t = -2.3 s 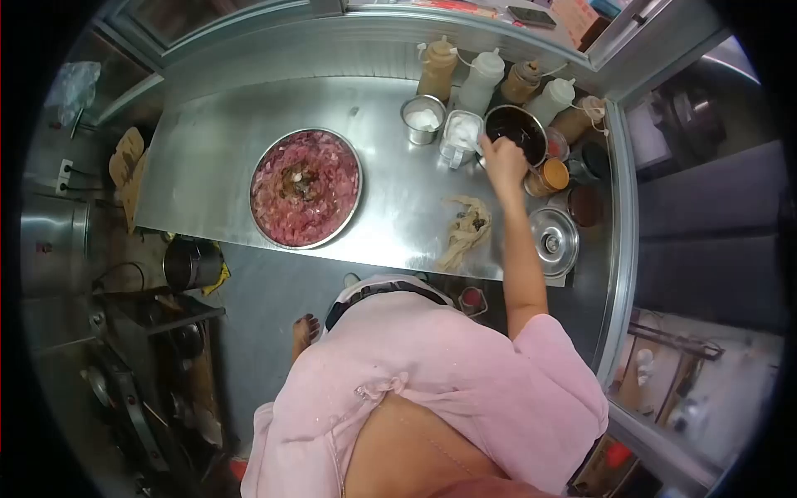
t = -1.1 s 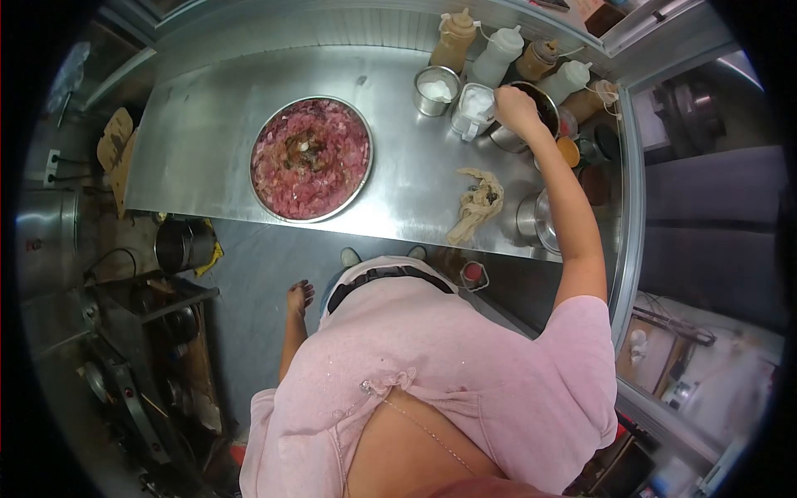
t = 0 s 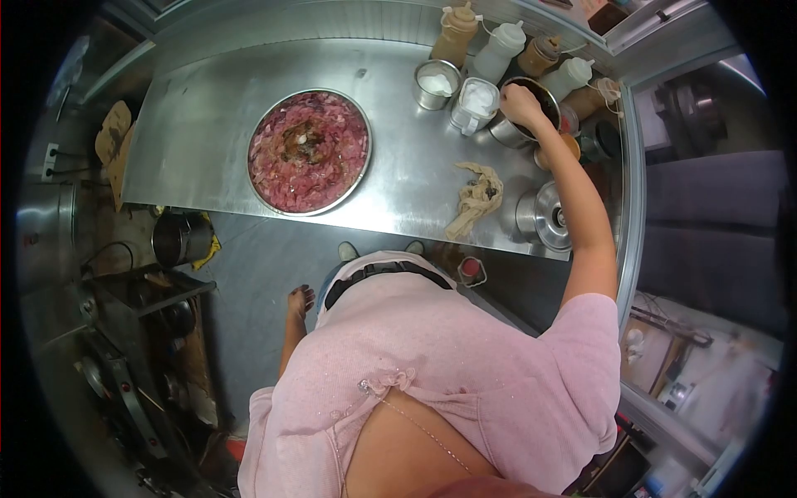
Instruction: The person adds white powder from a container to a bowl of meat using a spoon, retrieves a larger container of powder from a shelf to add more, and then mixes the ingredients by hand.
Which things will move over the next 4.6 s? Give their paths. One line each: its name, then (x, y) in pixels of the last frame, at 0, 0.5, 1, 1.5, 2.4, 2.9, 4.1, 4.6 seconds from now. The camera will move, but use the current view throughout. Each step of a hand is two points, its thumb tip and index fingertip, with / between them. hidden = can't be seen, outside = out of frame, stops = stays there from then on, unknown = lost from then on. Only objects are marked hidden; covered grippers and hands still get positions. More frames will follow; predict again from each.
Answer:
small white plastic spoon: (491, 103) (489, 112) (497, 108) (408, 69) (466, 86) (478, 105) (493, 108) (489, 99)
left hand: (302, 285)/(308, 284) (299, 277)/(306, 276) (303, 281)/(308, 280) (302, 280)/(307, 279) (305, 276)/(311, 273) (320, 270)/(324, 269) (320, 276)/(324, 276) (318, 277)/(322, 277)
right hand: (506, 102)/(504, 102) (499, 110)/(500, 116) (516, 114)/(519, 120) (451, 74)/(446, 78) (488, 101)/(481, 106) (478, 119)/(482, 122) (498, 123)/(498, 125) (489, 105)/(491, 111)

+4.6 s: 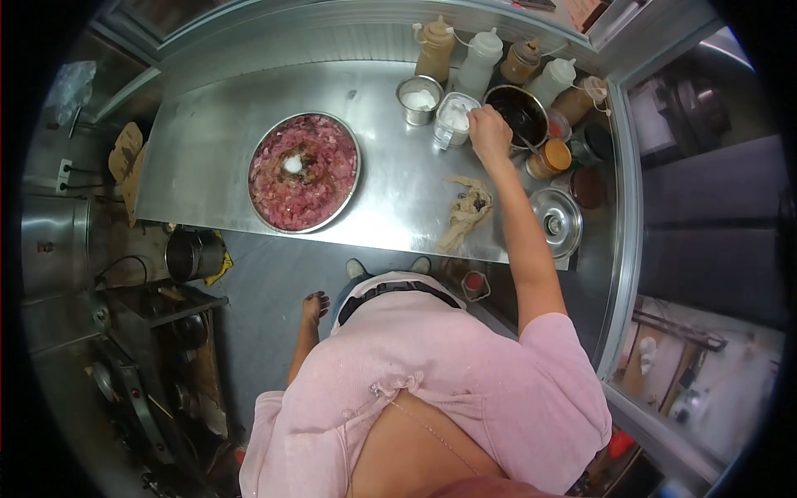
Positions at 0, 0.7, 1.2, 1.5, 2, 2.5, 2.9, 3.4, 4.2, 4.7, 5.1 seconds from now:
left hand: (319, 292)/(324, 292) (321, 288)/(327, 288) (324, 288)/(331, 288) (321, 273)/(326, 275) (358, 263)/(356, 266) (447, 361)/(443, 357) (496, 391)/(491, 388) (558, 459)/(555, 456) (561, 494)/(559, 493) (567, 480)/(571, 477) (573, 483)/(571, 479)
right hand: (469, 117)/(472, 123) (427, 156)/(431, 149) (450, 152)/(456, 134) (467, 190)/(474, 175) (479, 364)/(488, 360) (454, 482)/(457, 481) (493, 497)/(494, 494) outside outside outside outside

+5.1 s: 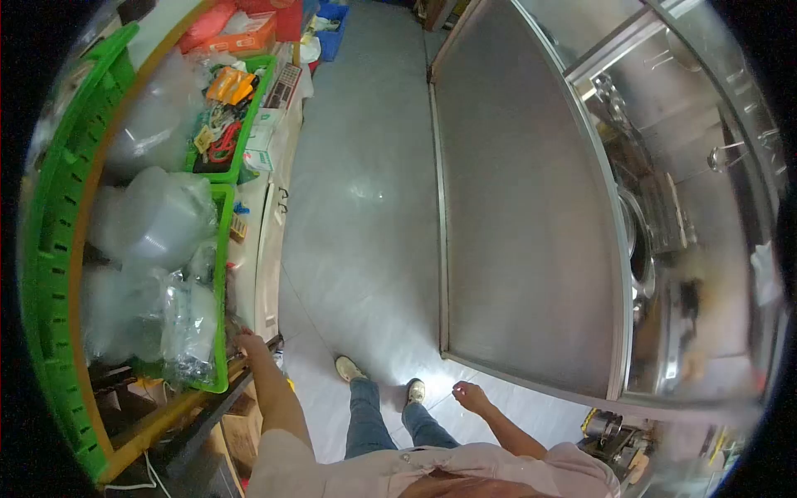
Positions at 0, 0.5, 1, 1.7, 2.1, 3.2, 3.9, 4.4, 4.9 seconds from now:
steel pot of white powder: hidden (257, 334) (401, 426) outside outside outside outside (583, 481) (577, 461)
round steel lid: hidden (254, 332) (397, 424) outside outside outside outside (593, 458) (573, 442)
left hand: (234, 334)/(240, 335) (253, 352)/(255, 353) (389, 443)/(389, 446) outside outside outside outside (598, 455)/(594, 455) (579, 438)/(574, 437)
right hand: (453, 391)/(454, 389) (456, 389)/(456, 385) (439, 407)/(431, 407) outside outside outside outside (580, 488)/(581, 490) (575, 469)/(575, 471)

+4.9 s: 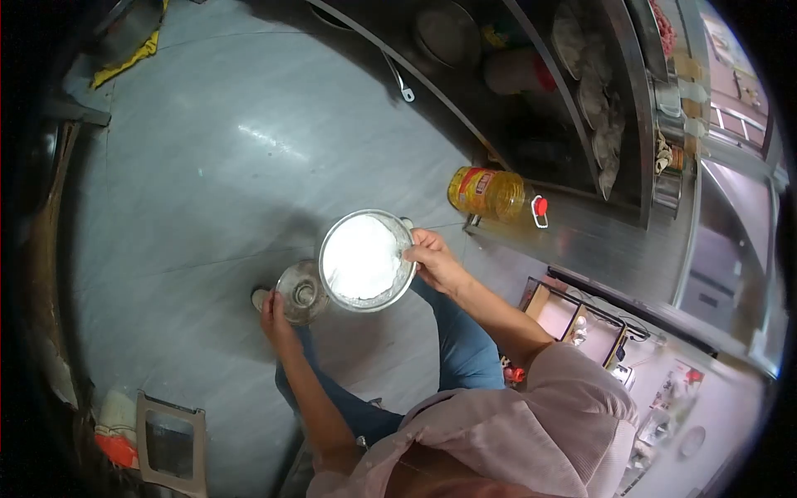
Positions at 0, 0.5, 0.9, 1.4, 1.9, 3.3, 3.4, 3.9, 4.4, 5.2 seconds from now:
steel pot of white powder: (367, 260) (381, 256) (393, 255) (399, 261) (391, 267) (445, 275) (483, 284) (691, 249) (710, 179) (744, 121)
round steel lid: (303, 293) (323, 295) (332, 291) (334, 293) (332, 297) (333, 304) (335, 310) (597, 104) hidden hidden
left hand: (277, 293)/(279, 285) (306, 287)/(303, 285) (318, 281)/(316, 277) (323, 283)/(321, 279) (322, 285)/(320, 280) (314, 300)/(309, 295) (311, 306)/(304, 299) (643, 76)/(608, 38) unknown
right hand: (404, 251)/(416, 253) (415, 251)/(427, 251) (426, 249)/(437, 250) (431, 254)/(442, 256) (424, 258)/(434, 262) (476, 268)/(485, 271) (512, 278)/(519, 281) (687, 252)/(686, 258) (710, 203)/(712, 213) (744, 148)/(745, 158)

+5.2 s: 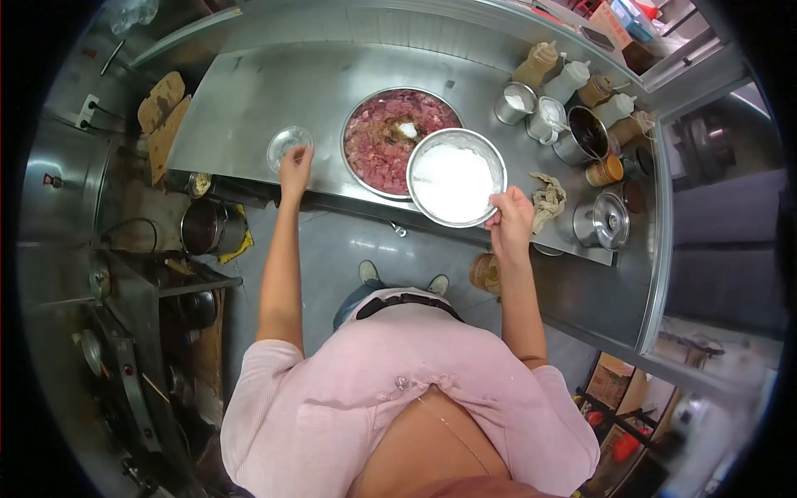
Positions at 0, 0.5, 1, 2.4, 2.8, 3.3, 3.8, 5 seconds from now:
steel pot of white powder: (456, 177) (412, 179) (402, 182) (379, 162) (359, 161) (342, 166) (370, 160) (339, 166)
powder-coated spoon: hidden hidden hidden (400, 173) (398, 142) (411, 118) (392, 168) (408, 118)
left hand: (309, 151)/(307, 148) (385, 183)/(400, 180) (384, 193)/(355, 168) (367, 172)/(329, 162) (343, 173)/(316, 172) (322, 178)/(304, 180) (357, 172)/(323, 161) (322, 177)/(301, 183)
right hand: (493, 194)/(501, 203) (449, 190)/(459, 196) (390, 192)/(383, 175) (413, 184)/(411, 190) (429, 153)/(425, 158) (434, 142)/(434, 142) (412, 178)/(417, 179) (432, 133)/(432, 129)

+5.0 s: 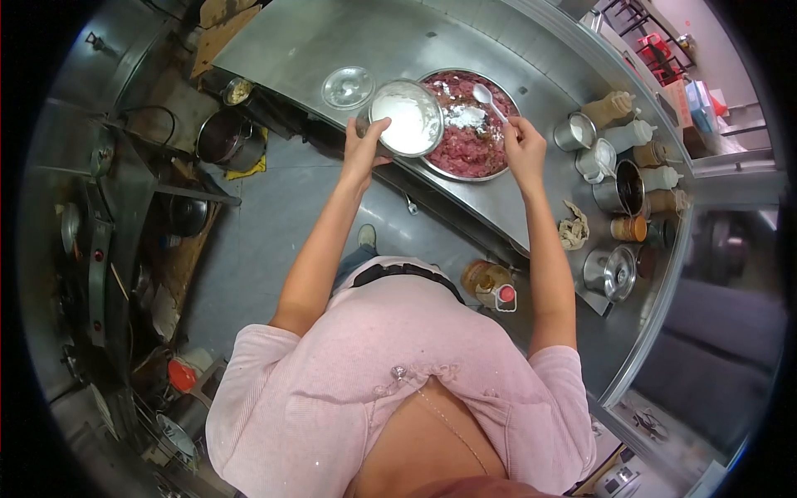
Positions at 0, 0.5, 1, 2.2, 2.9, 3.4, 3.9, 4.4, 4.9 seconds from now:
steel pot of white powder: (403, 118) (431, 125) (405, 121) (398, 134) (418, 160) (445, 224) (447, 369) (450, 452) (469, 490)
round steel lid: (347, 87) (347, 87) (347, 87) (347, 87) (342, 78) (346, 95) (353, 157) (445, 474) outside
powder-coated spoon: (489, 102) (444, 140) (481, 121) (419, 147) (422, 184) hidden hidden hidden hidden
left hand: (386, 121)/(356, 120) (417, 127)/(382, 113) (386, 125)/(361, 121) (372, 136)/(378, 137) (355, 99)/(339, 82) (361, 108)/(347, 69) (350, 144)/(353, 135) (430, 461)/(432, 472) outside
right hand: (506, 125)/(506, 122) (452, 153)/(453, 153) (507, 139)/(502, 142) (433, 159)/(437, 150) (434, 177)/(431, 163) (454, 249)/(461, 235) (440, 395)/(452, 378) (436, 465)/(436, 447) outside/(458, 489)

